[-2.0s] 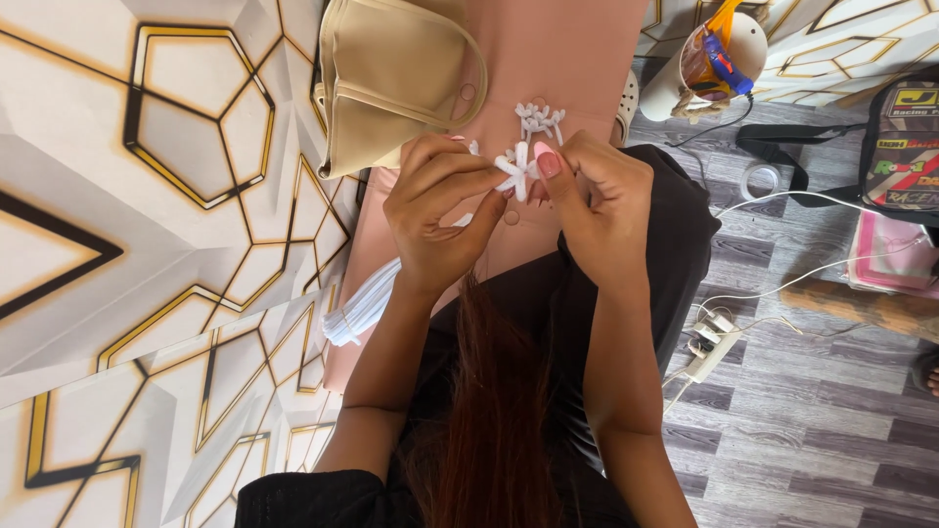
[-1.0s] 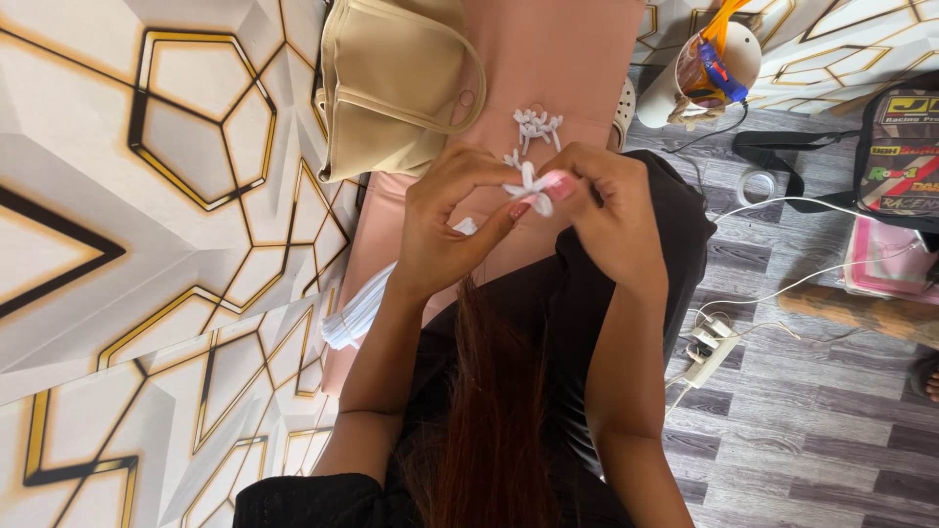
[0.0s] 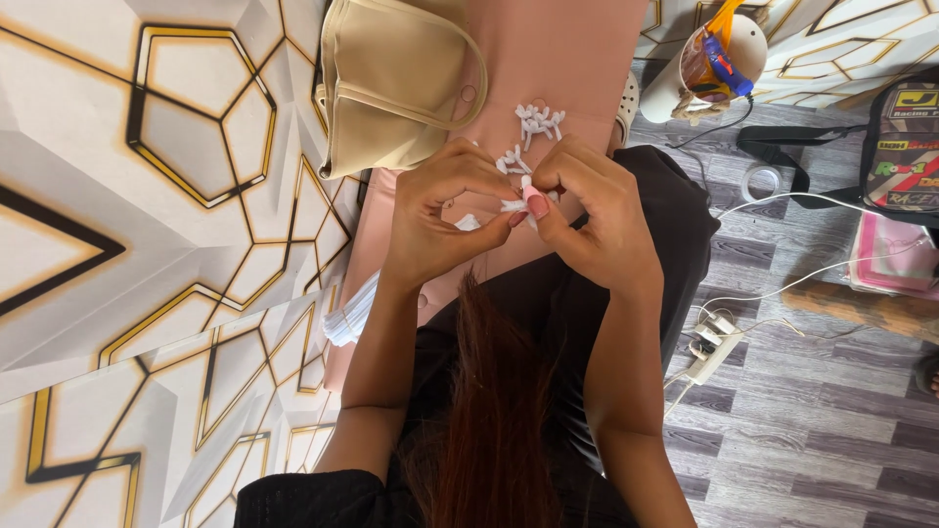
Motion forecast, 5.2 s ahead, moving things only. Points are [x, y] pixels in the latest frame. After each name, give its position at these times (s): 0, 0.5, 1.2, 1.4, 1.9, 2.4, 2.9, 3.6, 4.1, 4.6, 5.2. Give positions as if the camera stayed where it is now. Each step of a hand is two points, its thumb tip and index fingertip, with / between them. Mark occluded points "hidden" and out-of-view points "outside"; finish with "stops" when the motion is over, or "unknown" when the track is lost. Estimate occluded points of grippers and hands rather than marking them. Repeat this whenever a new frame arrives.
white pipe cleaner flower: [524, 202] [515, 202] [521, 209] [522, 202] [521, 199] [521, 194] [522, 187] [512, 207] [523, 200] [527, 185] [537, 182]
left hand: [524, 205]/[519, 196] [518, 207]/[507, 199] [518, 214]/[513, 203] [520, 207]/[515, 199] [511, 200]/[511, 191] [513, 194]/[513, 185] [509, 181]/[513, 181] [510, 208]/[509, 196] [518, 203]/[513, 192] [517, 180]/[519, 187] [526, 193]/[531, 183]
right hand: [527, 193]/[540, 212] [530, 186]/[528, 212] [530, 198]/[534, 216] [532, 192]/[537, 210] [538, 189]/[538, 201] [535, 184]/[536, 192] [547, 183]/[537, 171] [533, 195]/[536, 199] [537, 188]/[538, 193] [538, 180]/[543, 184] [551, 181]/[546, 191]

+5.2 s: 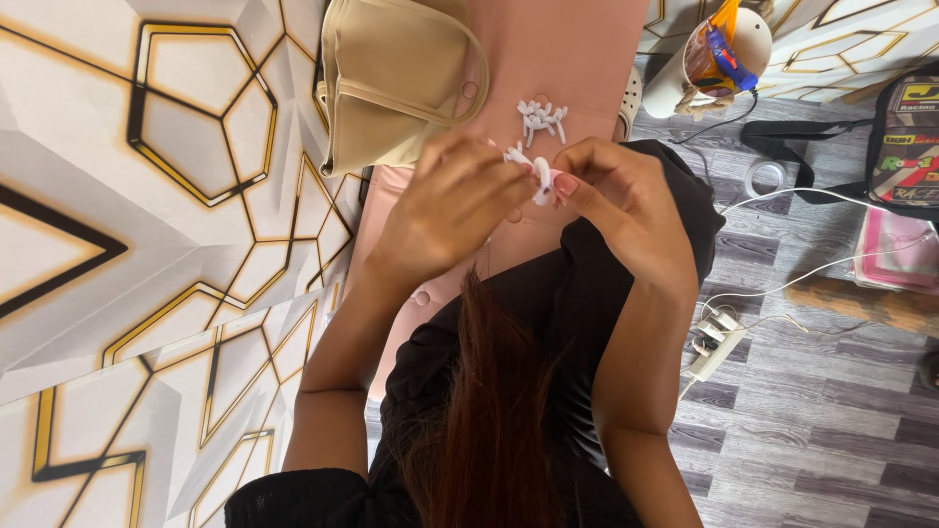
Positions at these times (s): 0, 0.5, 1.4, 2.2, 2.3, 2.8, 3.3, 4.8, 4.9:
white pipe cleaner flower: [541, 179] [534, 178] [527, 183] [540, 148] [535, 150] [527, 168] [532, 190] [512, 179] [512, 180]
left hand: [531, 190]/[535, 180] [520, 177]/[526, 171] [515, 176]/[519, 174] [486, 162]/[495, 144] [520, 185]/[530, 161] [533, 187]/[532, 192] [535, 211]/[535, 219] [516, 200]/[512, 214] [513, 200]/[510, 212]
right hand: [555, 179]/[550, 189] [557, 170]/[561, 162] [568, 170]/[569, 172] [570, 142]/[567, 165] [566, 142]/[563, 165] [528, 171]/[540, 171] [535, 198]/[533, 203] [535, 179]/[536, 174] [531, 184]/[536, 173]

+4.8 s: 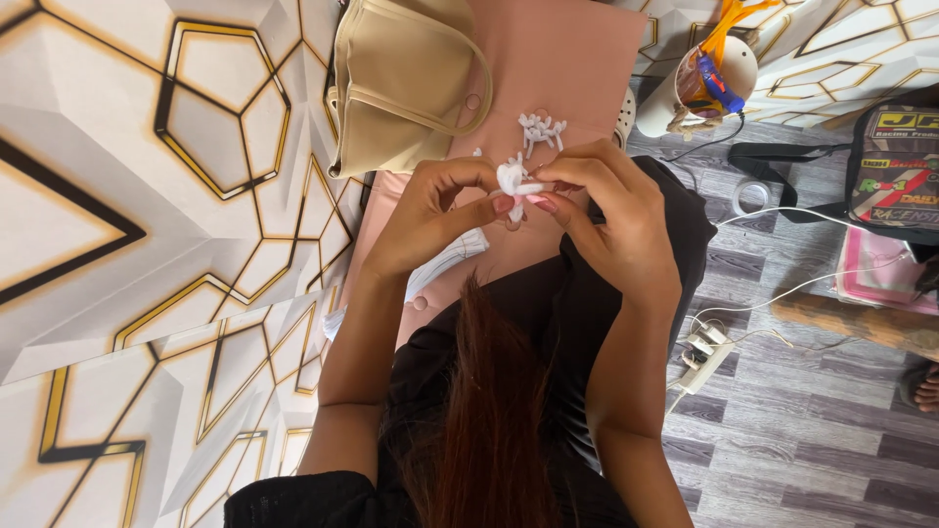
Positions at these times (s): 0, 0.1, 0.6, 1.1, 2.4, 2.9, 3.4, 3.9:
white pipe cleaner flower: [515, 188] [515, 188] [530, 176] [529, 171] [537, 212] [525, 174] [523, 163] [522, 165]
left hand: [518, 208]/[514, 221] [515, 208]/[512, 219] [526, 196]/[526, 203] [531, 187]/[527, 204] [520, 216]/[518, 223] [518, 185]/[520, 189] [519, 174]/[519, 181] [520, 173]/[519, 184]
right hand: [537, 188]/[538, 183] [533, 192]/[538, 182] [552, 180]/[546, 208] [571, 171]/[549, 154] [548, 225]/[546, 230] [553, 176]/[549, 178] [542, 168]/[540, 182] [538, 167]/[537, 151]

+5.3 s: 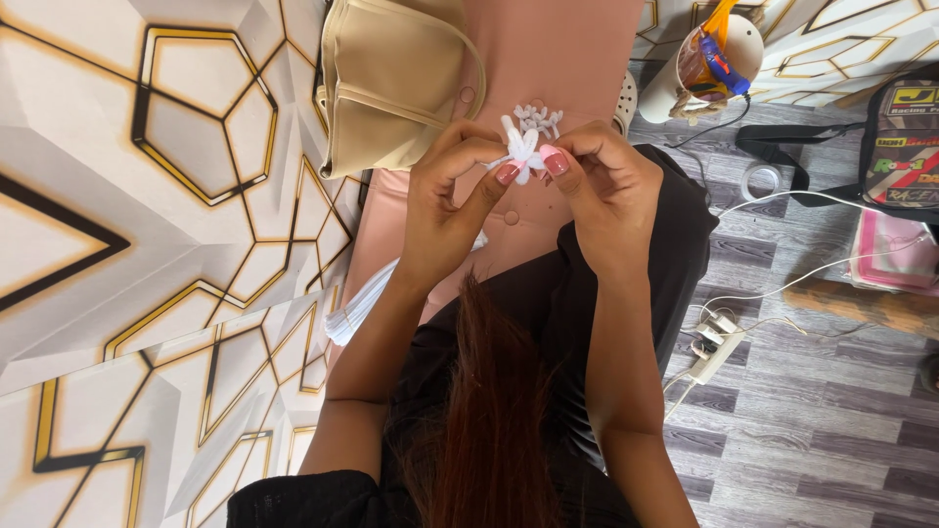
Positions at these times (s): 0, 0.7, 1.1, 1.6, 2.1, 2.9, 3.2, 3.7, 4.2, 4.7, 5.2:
white pipe cleaner flower: [522, 154] [513, 135] [529, 169] [518, 161] [523, 173] [527, 183] [529, 185] [527, 184] [542, 198] [513, 189] [527, 194]
left hand: [515, 165]/[522, 171] [510, 153]/[506, 143] [515, 165]/[513, 183] [517, 174]/[531, 179] [522, 183]/[519, 197] [521, 192]/[520, 211] [525, 194]/[526, 214] [526, 191]/[521, 212] [539, 210]/[526, 211] [515, 193]/[514, 210] [525, 194]/[522, 216]
right hand: [548, 147]/[546, 164] [528, 138]/[530, 157] [544, 146]/[533, 141] [544, 162]/[542, 150] [515, 190]/[529, 181] [525, 191]/[535, 197] [535, 186]/[535, 202] [541, 189]/[537, 197] [547, 191]/[556, 227] [533, 181]/[528, 179] [540, 187]/[537, 200]

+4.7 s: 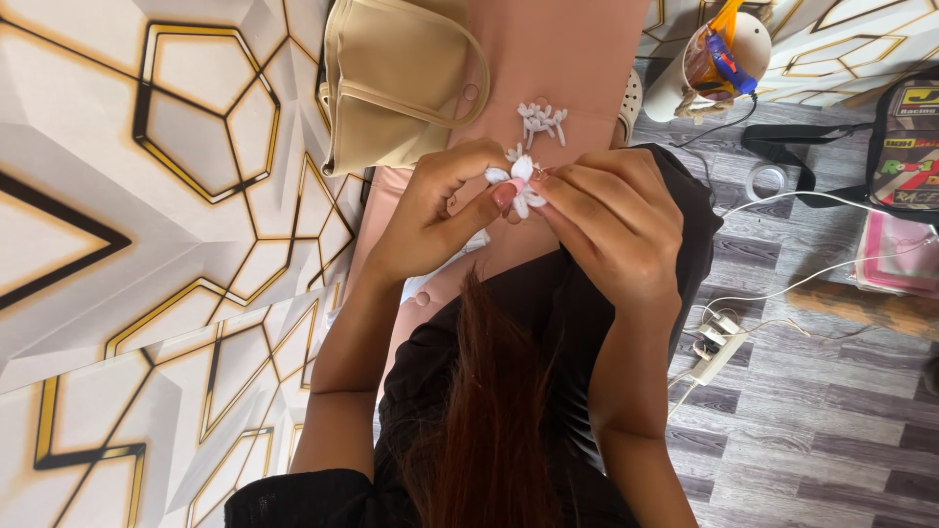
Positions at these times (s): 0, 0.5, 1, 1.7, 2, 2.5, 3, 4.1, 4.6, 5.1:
white pipe cleaner flower: [518, 186] [533, 192] [535, 187] [555, 187] [542, 180] [536, 196] [532, 208] [528, 183] [538, 205] [546, 182]
left hand: [520, 190]/[519, 208] [530, 192]/[527, 213] [528, 188]/[525, 207] [556, 192]/[556, 202] [536, 181]/[532, 201] [539, 199]/[529, 216] [532, 206]/[522, 228] [530, 179]/[527, 202] [544, 205]/[534, 224] [537, 187]/[548, 195]
right hand: [538, 179]/[533, 176] [546, 185]/[542, 198] [569, 184]/[560, 200] [561, 173]/[572, 207] [585, 174]/[586, 159] [553, 191]/[557, 193] [557, 195]/[560, 210] [550, 183]/[556, 173] [564, 198]/[568, 206] [558, 179]/[567, 170]

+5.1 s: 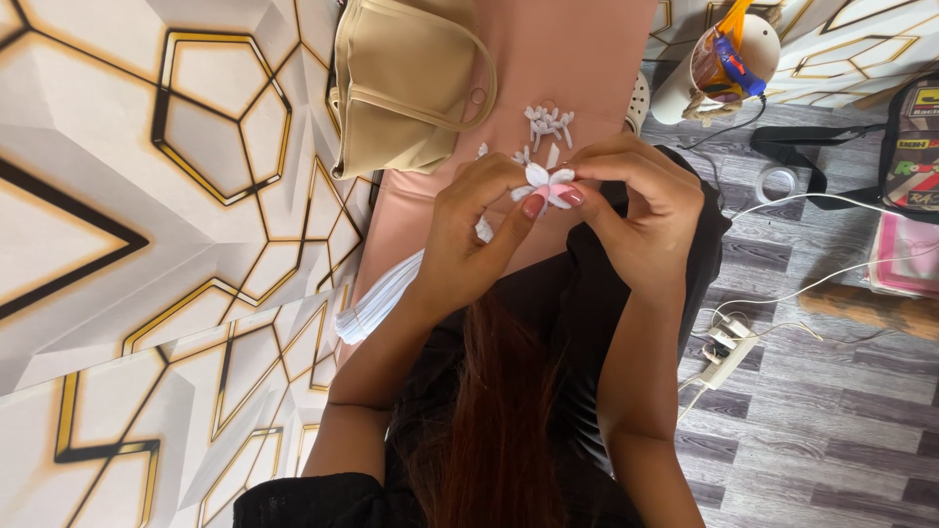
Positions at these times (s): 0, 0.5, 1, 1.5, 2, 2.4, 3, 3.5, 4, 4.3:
white pipe cleaner flower: [547, 186] [548, 184] [539, 166] [535, 179] [523, 188] [532, 192] [550, 198] [531, 192] [545, 204] [542, 194]
left hand: [537, 192]/[549, 199] [548, 205]/[549, 204] [541, 181]/[545, 179] [537, 186]/[541, 200] [524, 191]/[531, 205] [538, 202]/[532, 213] [556, 202]/[549, 202] [527, 199]/[530, 218] [533, 200]/[550, 215] [536, 200]/[545, 216]
right hand: [559, 183]/[569, 174] [556, 172]/[566, 169] [545, 171]/[545, 167] [538, 182]/[546, 200] [543, 189]/[540, 204] [552, 188]/[545, 190] [566, 185]/[568, 201] [547, 194]/[552, 190] [556, 205]/[569, 201] [555, 189]/[563, 189]

